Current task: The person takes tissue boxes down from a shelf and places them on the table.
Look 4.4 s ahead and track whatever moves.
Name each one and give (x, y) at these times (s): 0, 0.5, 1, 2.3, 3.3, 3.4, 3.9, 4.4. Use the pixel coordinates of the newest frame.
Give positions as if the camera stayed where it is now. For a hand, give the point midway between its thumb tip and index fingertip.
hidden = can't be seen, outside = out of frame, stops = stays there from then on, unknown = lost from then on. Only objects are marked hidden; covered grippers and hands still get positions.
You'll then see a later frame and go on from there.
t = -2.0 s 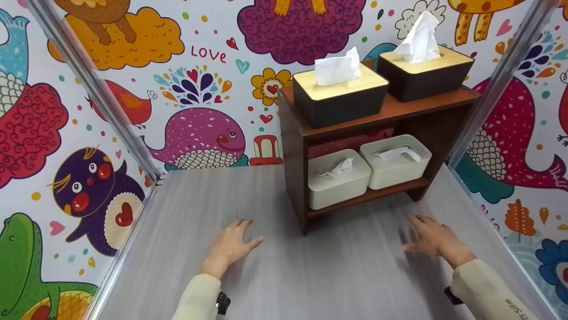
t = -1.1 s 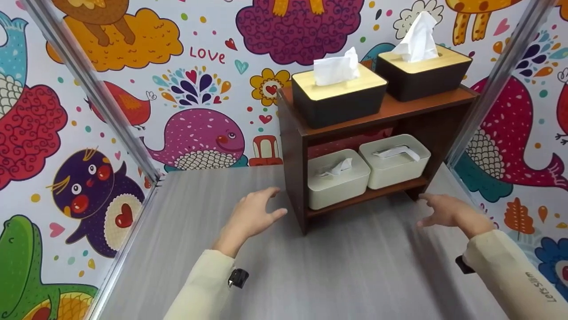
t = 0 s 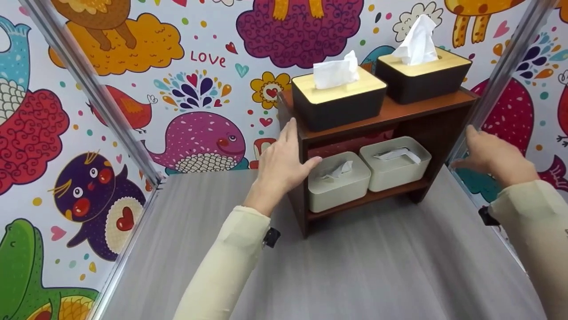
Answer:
brown wooden shelf: (372, 145) (372, 145) (371, 145) (367, 145) (341, 143) (337, 143) (313, 141) (302, 142)
left hand: (305, 142) (305, 136) (306, 135) (297, 135) (264, 131) (258, 130) (232, 128) (215, 127)
right hand: (457, 150) (464, 123) (460, 122) (456, 124) (429, 123) (424, 123) (399, 125) (382, 128)

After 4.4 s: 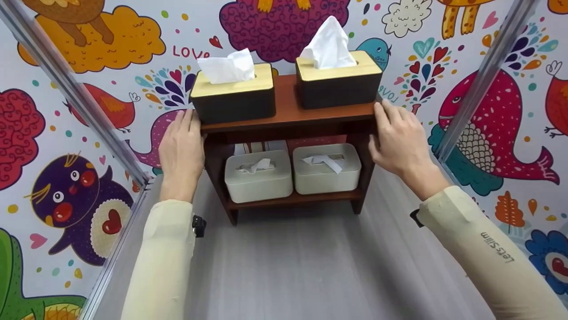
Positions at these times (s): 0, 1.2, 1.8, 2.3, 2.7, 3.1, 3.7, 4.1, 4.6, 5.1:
black tissue box with wooden lid: (338, 78) (333, 79) (325, 85) (323, 87) (320, 89) (320, 90) (331, 93) (336, 106) (334, 126) (320, 164)
right hand: (372, 124) (348, 79) (343, 90) (333, 82) (333, 84) (331, 86) (341, 89) (346, 103) (343, 125) (332, 160)

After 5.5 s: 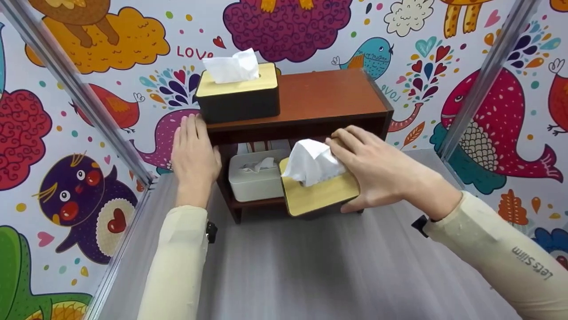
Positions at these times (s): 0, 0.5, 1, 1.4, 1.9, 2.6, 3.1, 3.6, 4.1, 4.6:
black tissue box with wooden lid: (324, 184) (330, 207) (346, 224) (358, 228) (378, 231) (391, 229) (401, 228) (407, 227) stops
right hand: (332, 181) (337, 203) (352, 221) (363, 227) (382, 230) (400, 232) (413, 232) (419, 231) (425, 232) (416, 216)

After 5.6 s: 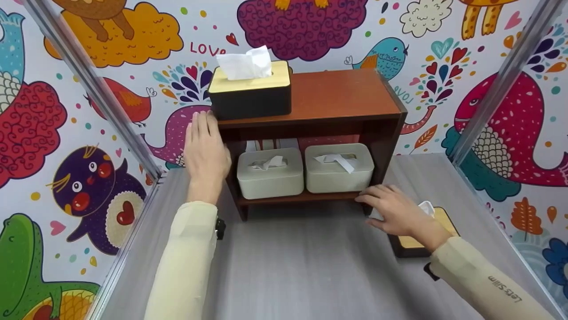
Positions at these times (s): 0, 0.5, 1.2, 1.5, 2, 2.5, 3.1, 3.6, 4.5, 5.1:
black tissue box with wooden lid: (250, 90) (250, 90) (250, 90) (250, 90) (250, 90) (251, 90) (263, 93) (266, 95) (266, 97) (275, 97)
right hand: (361, 215) (331, 200) (307, 155) (303, 121) (289, 98) (270, 79) (282, 82) (279, 91) (273, 95) (280, 99)

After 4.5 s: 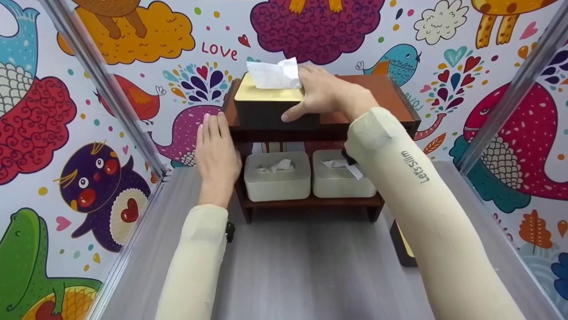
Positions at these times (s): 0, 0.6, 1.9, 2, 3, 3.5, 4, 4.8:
black tissue box with wooden lid: (278, 100) (287, 100) (299, 154) (301, 160) (312, 205) (321, 216) (331, 229) (355, 239)
right hand: (285, 99) (293, 103) (311, 155) (313, 162) (322, 206) (329, 217) (338, 231) (357, 239)

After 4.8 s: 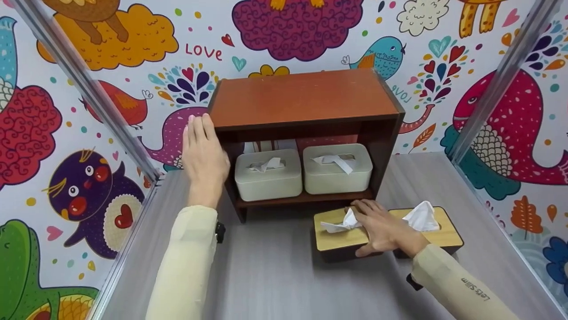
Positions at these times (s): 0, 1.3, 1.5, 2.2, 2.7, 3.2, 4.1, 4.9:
right hand: (350, 233) (359, 244) (359, 244) (351, 224) (332, 209) (320, 181) unknown

